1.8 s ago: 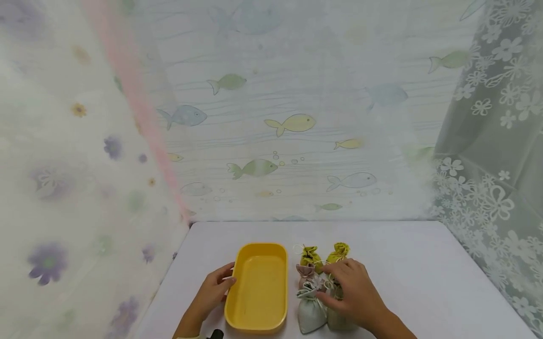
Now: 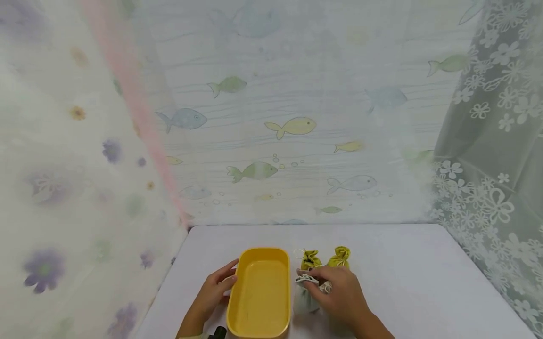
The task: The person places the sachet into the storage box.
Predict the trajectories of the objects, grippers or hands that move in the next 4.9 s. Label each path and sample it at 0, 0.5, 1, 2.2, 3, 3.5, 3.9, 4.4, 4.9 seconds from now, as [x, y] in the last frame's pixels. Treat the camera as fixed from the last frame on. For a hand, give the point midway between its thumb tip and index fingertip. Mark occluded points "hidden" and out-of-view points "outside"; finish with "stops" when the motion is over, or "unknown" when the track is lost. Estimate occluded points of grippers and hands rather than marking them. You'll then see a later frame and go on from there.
pale gray-blue sachet: [308, 297] [290, 280] [273, 271] [253, 266] stops
pink sachet with white flower: [343, 281] [343, 281] [343, 281] [343, 281] [343, 281] [343, 281] [343, 281] [348, 280] [355, 280]
right hand: [302, 280] [287, 264] [268, 254] [250, 252] [250, 254] [260, 261] [283, 271] [312, 285] [326, 291]

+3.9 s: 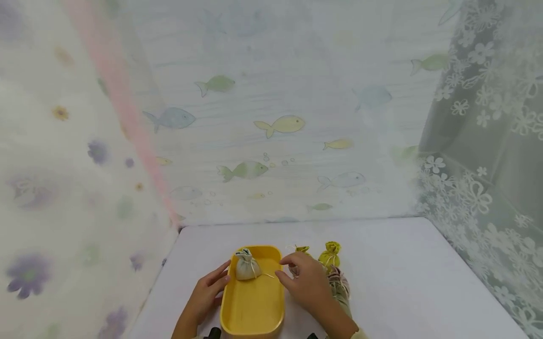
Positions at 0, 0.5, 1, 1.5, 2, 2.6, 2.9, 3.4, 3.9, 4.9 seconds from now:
olive green sachet: [341, 298] [341, 298] [341, 298] [333, 308] [333, 309] [330, 308] [324, 302] [312, 296] [302, 289] [285, 278]
pink sachet with white flower: [334, 275] [338, 274] [344, 273] [353, 271] [351, 278] stops
right hand: [275, 268] [303, 281] [317, 286] [324, 286] [327, 285] [325, 287] [322, 286] [313, 283] [302, 275] [285, 263]

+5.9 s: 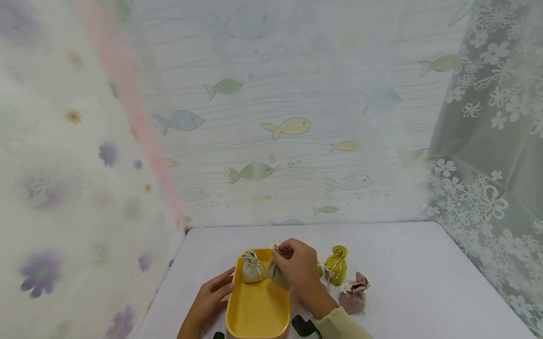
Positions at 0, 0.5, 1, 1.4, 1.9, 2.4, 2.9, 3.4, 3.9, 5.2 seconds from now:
right hand: [273, 251] [271, 248] [271, 251] [271, 254] [273, 254] [277, 257] [284, 262] [301, 272] [305, 275] [303, 277]

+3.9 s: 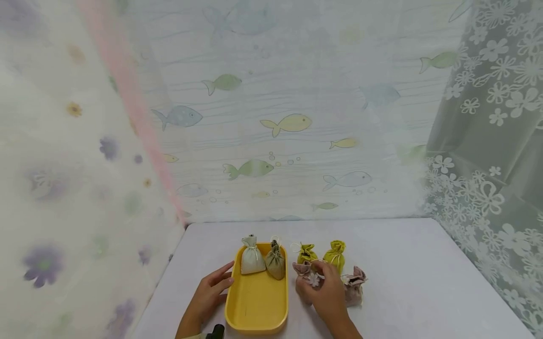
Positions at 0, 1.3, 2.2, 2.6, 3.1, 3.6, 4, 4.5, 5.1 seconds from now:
pink sachet with white flower: [305, 282] [303, 284] [300, 284] [299, 282] [292, 277] [275, 274] [264, 280] [251, 280] [250, 283]
right hand: [303, 270] [301, 271] [302, 267] [303, 265] [295, 261] [276, 259] [262, 263] [249, 263] [245, 268]

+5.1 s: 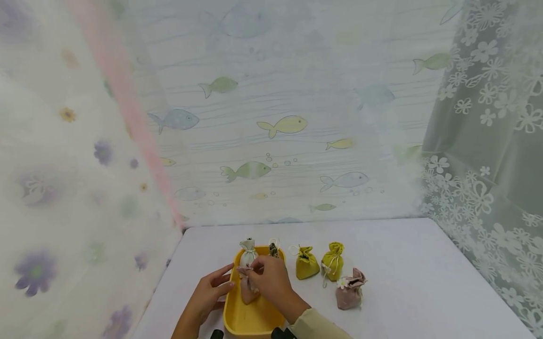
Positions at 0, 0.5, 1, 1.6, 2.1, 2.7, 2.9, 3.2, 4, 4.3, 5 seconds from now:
right hand: [243, 271] [243, 271] [247, 271] [261, 271] [286, 270] [315, 272] [325, 275] [338, 277] [348, 274] [344, 271] [336, 269]

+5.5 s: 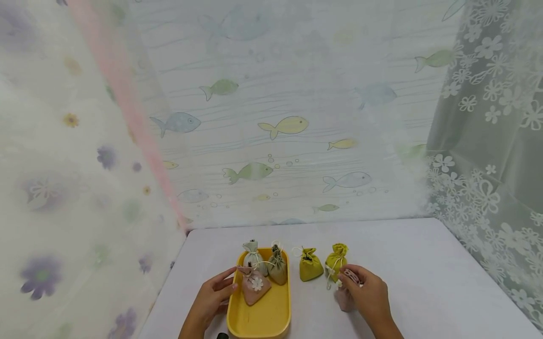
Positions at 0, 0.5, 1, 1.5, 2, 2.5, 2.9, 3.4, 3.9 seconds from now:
pink sachet with white flower: [345, 293] [336, 289] [322, 283] [308, 278] [294, 279] [282, 284] [278, 287] [276, 297] [276, 298]
right hand: [337, 269] [328, 265] [313, 261] [296, 256] [281, 257] [268, 261] [266, 266] [266, 276] [265, 277]

